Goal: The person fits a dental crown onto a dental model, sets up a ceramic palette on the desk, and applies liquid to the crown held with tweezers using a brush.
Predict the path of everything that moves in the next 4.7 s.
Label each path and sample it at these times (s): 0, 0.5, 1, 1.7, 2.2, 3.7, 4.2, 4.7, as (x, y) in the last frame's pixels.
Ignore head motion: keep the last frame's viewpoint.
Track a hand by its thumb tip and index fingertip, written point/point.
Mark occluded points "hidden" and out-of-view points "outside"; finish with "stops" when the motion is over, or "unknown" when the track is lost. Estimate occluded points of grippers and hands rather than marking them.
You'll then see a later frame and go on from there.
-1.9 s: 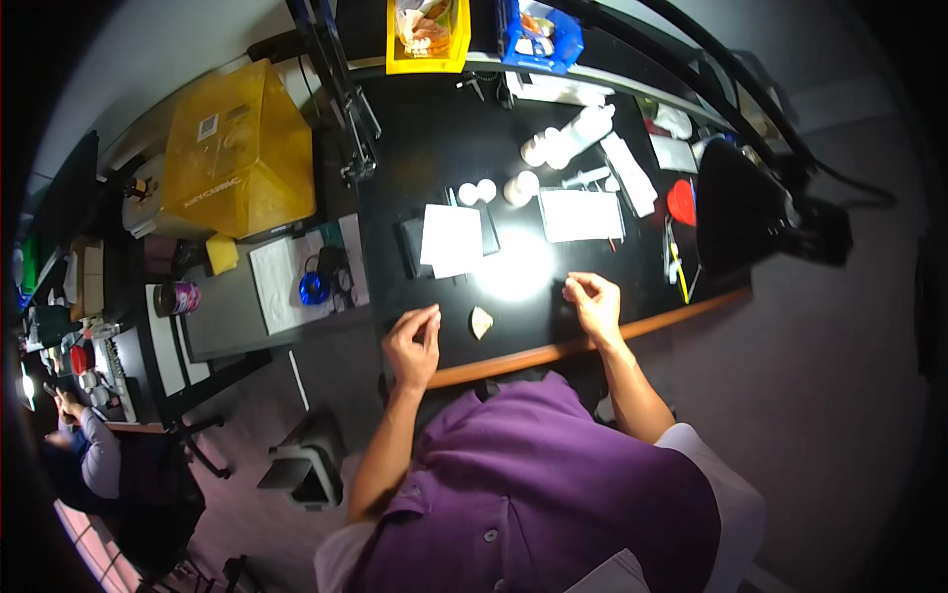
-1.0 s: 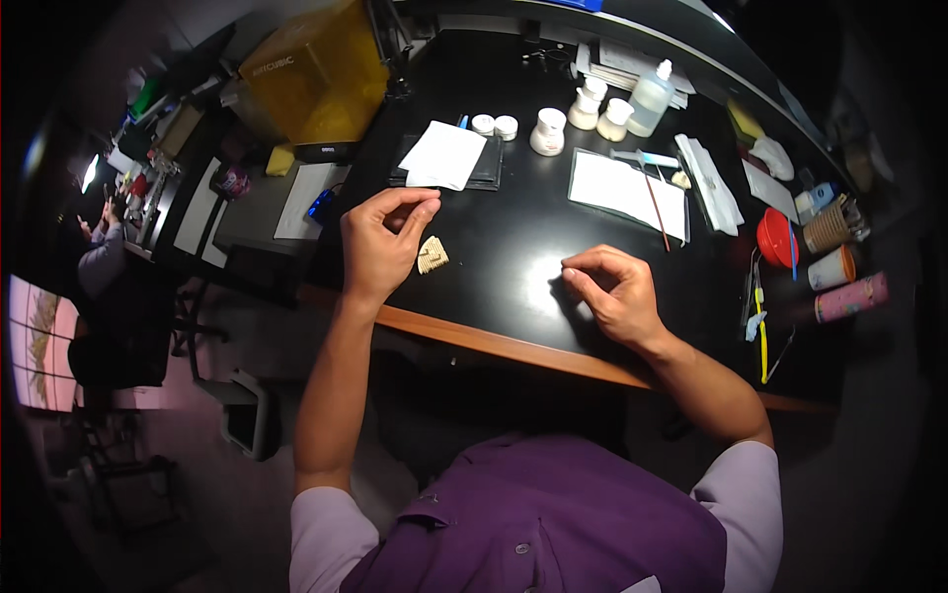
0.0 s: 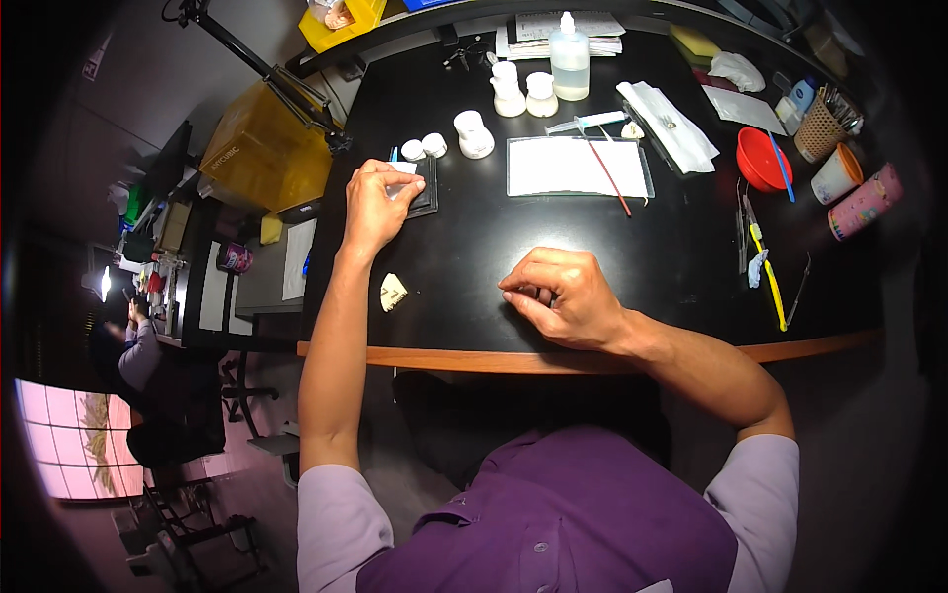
small white dental crown: hidden hidden (517, 258) (483, 274) (483, 289) (490, 292) stops
curved metal tweezers: (741, 234) (741, 234) (741, 234) (741, 234) (741, 199) (713, 194) (552, 287) (517, 295)
left hand: (418, 185)/(413, 175) (392, 179)/(389, 174) (512, 278)/(514, 251) (484, 282)/(479, 266) (485, 298)/(474, 284) (488, 300)/(480, 285) stops
right hand: (510, 293)/(506, 288) (514, 296)/(509, 291) (521, 263)/(518, 257) (510, 273)/(511, 269) (732, 213)/(740, 208) (720, 199)/(719, 177) (565, 297)/(555, 278) (548, 299)/(528, 288)

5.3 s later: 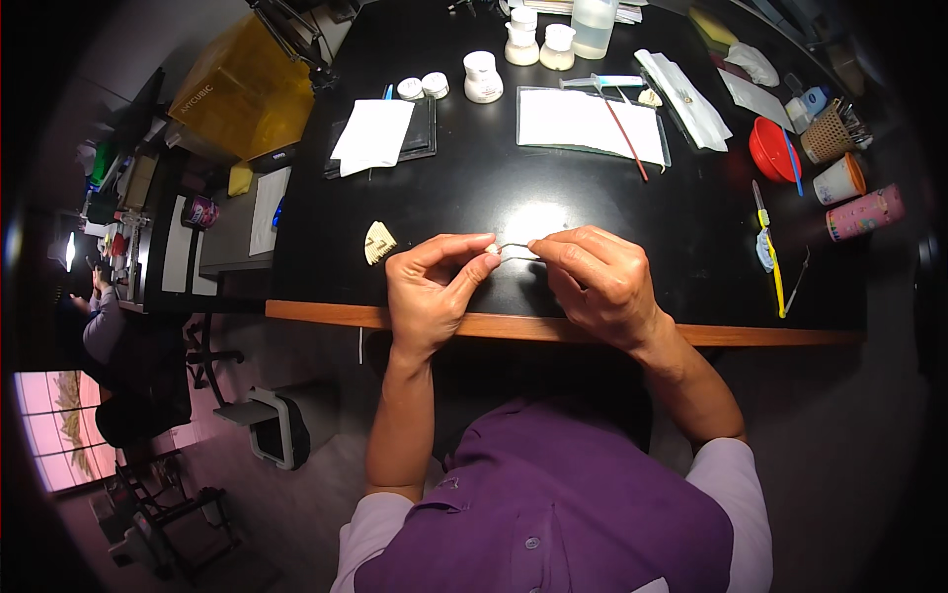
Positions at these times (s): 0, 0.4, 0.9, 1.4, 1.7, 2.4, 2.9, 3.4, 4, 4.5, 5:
small white dental crown: (493, 249) (486, 257) (403, 267) (358, 258) (362, 260) (360, 266) (359, 267) (359, 266) (351, 260) (355, 247) (358, 257)
curved metal tweezers: (529, 252) (518, 258) (417, 275) (364, 271) (368, 270) (366, 271) (370, 271) (368, 273) (396, 259) (594, 215) (599, 224)
left hand: (493, 256)/(490, 237) (487, 264)/(484, 245) (405, 272)/(399, 256) (359, 266)/(353, 246) (362, 266)/(359, 249) (359, 272)/(358, 257) (356, 271)/(357, 256) (358, 273)/(357, 258) (351, 262)/(351, 247) (357, 252)/(352, 240) (360, 263)/(356, 246)
right hand: (554, 260)/(537, 248) (542, 264)/(527, 251) (459, 274)/(435, 261) (415, 268)/(387, 258) (417, 266)/(386, 258) (413, 267)/(382, 260) (409, 273)/(391, 262) (394, 287)/(388, 266) (439, 261)/(415, 250) (609, 223)/(600, 209) (589, 292)/(584, 269)

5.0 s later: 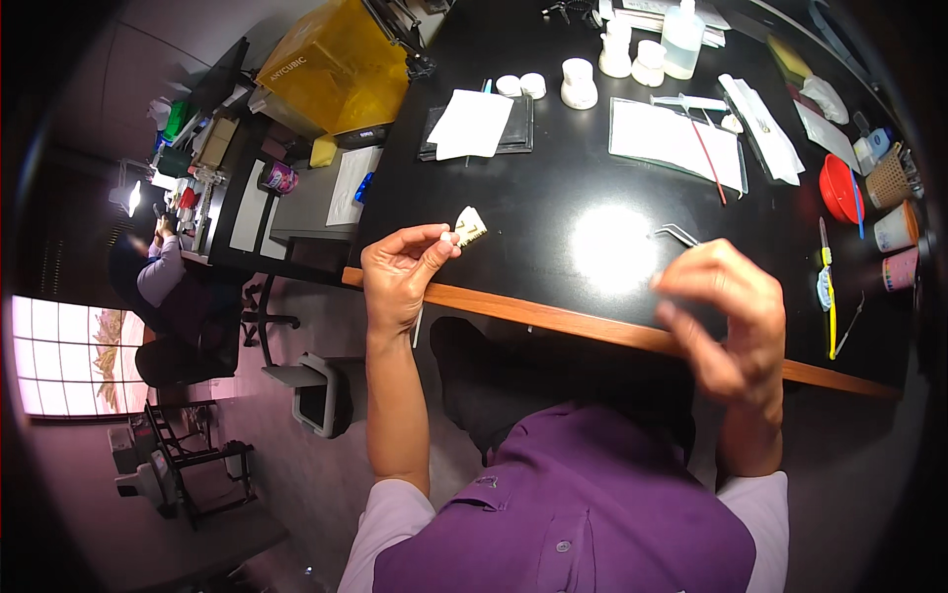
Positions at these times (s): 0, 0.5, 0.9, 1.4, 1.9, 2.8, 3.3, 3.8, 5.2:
curved metal tweezers: (686, 237) (700, 235) (516, 228) (481, 228) (477, 235) stops
right hand: (669, 301)/(668, 277) (710, 246)/(716, 242) (548, 240)/(539, 226) (515, 224)/(499, 223) (514, 228)/(492, 224) (511, 230)/(494, 227) (512, 230)/(497, 230) (513, 232)/(502, 232) (505, 239)/(503, 236)

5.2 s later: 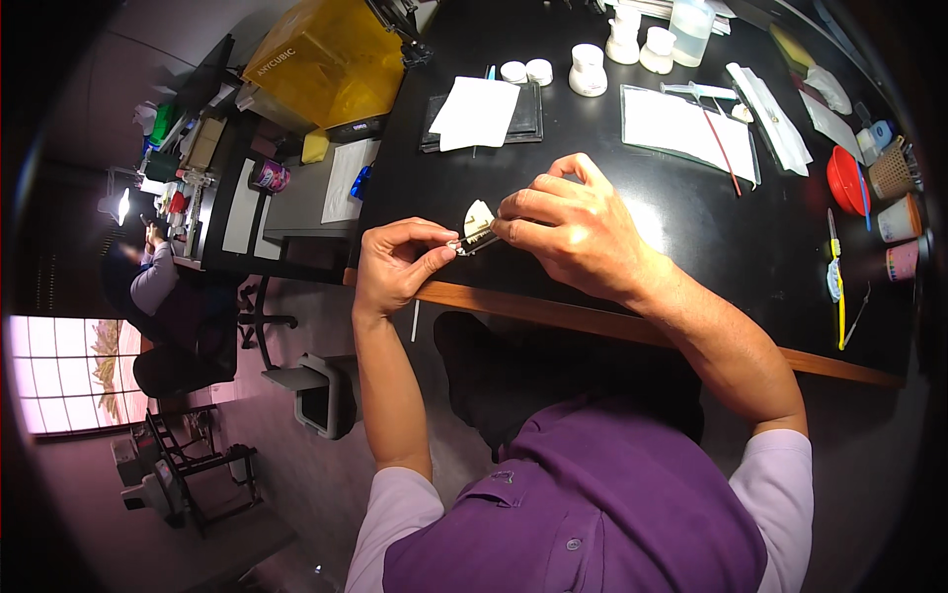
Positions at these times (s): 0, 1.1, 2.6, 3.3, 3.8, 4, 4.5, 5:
small white dental crown: (452, 245) (449, 237) (428, 227) (454, 268) (480, 310) (493, 331) (497, 345) (427, 215)
curved metal tweezers: (489, 236) (499, 230) (704, 237) stops
left hand: (452, 251)/(454, 238) (450, 243)/(448, 232) (426, 231)/(426, 216) (485, 498)/(493, 484) (506, 371)/(482, 352) (503, 338)/(487, 321) (494, 348)/(488, 334) (430, 213)/(421, 200)
right hand: (517, 235)/(515, 232) (535, 230)/(531, 228) outside/(589, 579) (598, 584)/(589, 570) (612, 563)/(586, 560) outside (766, 589)/outside (748, 524)/(742, 510)

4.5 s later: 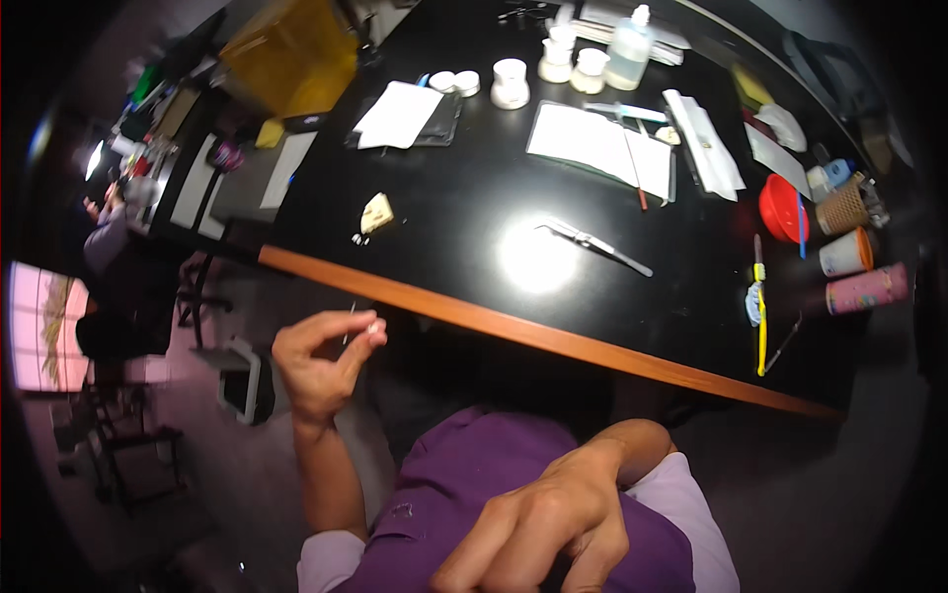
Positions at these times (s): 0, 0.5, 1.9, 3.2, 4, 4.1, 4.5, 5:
small white dental crown: (379, 323) (340, 198) (366, 80) (381, 95) (390, 97) (389, 99) (400, 109) (431, 134)
curved metal tweezers: (598, 246) (598, 246) (745, 289) (711, 219) stops
black rectangular palette lid: (407, 117) (407, 117) (407, 117) (411, 118) (417, 118) (416, 120) (425, 132) (449, 161)
white folded tissues: (397, 116) (397, 116) (397, 116) (398, 112) (404, 113) (404, 113) (414, 127) (438, 152)
light blue handled tool: (422, 80) (422, 80) (422, 80) (419, 78) (425, 78) (424, 80) (430, 90) (463, 108)
left hand: (377, 326)/(371, 311) (342, 197)/(337, 184) (364, 81)/(360, 74) (382, 94)/(376, 96) (385, 99)/(381, 99) (384, 100)/(381, 100) (397, 110)/(392, 109) (428, 134)/(424, 130)
right hand: outside (621, 539)/(613, 522) (738, 315)/(747, 315) (459, 152)/(472, 103) (457, 154)/(471, 107) (458, 153)/(470, 106) (471, 175)/(485, 117) (503, 222)/(518, 151)

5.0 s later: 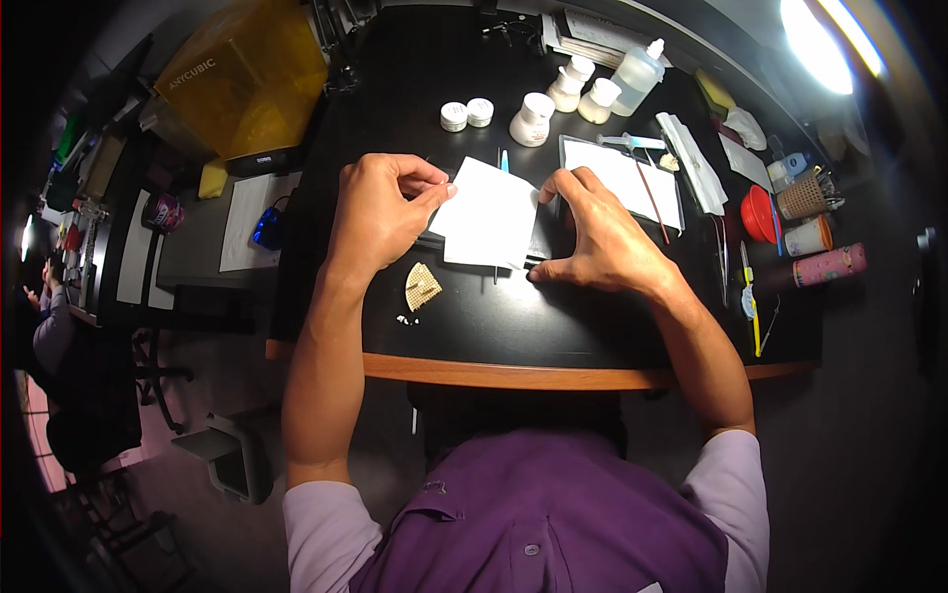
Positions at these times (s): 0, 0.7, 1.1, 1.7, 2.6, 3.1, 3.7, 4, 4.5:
small white dental crown: (450, 185) (520, 258) (559, 297) (572, 316) (531, 252) (525, 252) (519, 235) (515, 212) (516, 189)
white ceramic palette with colored wells: hidden hidden (553, 266) (617, 309) stops
black rectangular palette lid: (492, 222) (559, 279) (590, 300) (602, 315) (590, 236) (575, 204) stops
white folded tissues: (486, 215) (561, 273) (596, 298) (611, 314) (593, 232) (575, 202) stops
light blue handled tool: (504, 160) (577, 218) (608, 240) (623, 255) (604, 177) (588, 155) stops
thin black brush: (495, 274) (565, 338) (602, 363) (619, 378) (603, 294) (583, 260) stops
left hand: (449, 185)/(440, 179) (517, 265)/(512, 250) (551, 301)/(554, 289) (565, 322)/(572, 311) (535, 262)/(535, 243) (530, 260)/(527, 243) (521, 243)/(520, 227) (517, 220)/(517, 204) (518, 194)/(515, 180)
right hand: (541, 275)/(548, 199) (604, 336)/(617, 265) (633, 355)/(643, 273) (648, 364)/(650, 274) (639, 292)/(640, 202) (617, 258)/(624, 178) (617, 269)/(619, 183) (621, 240)/(622, 175) (608, 208)/(605, 206)

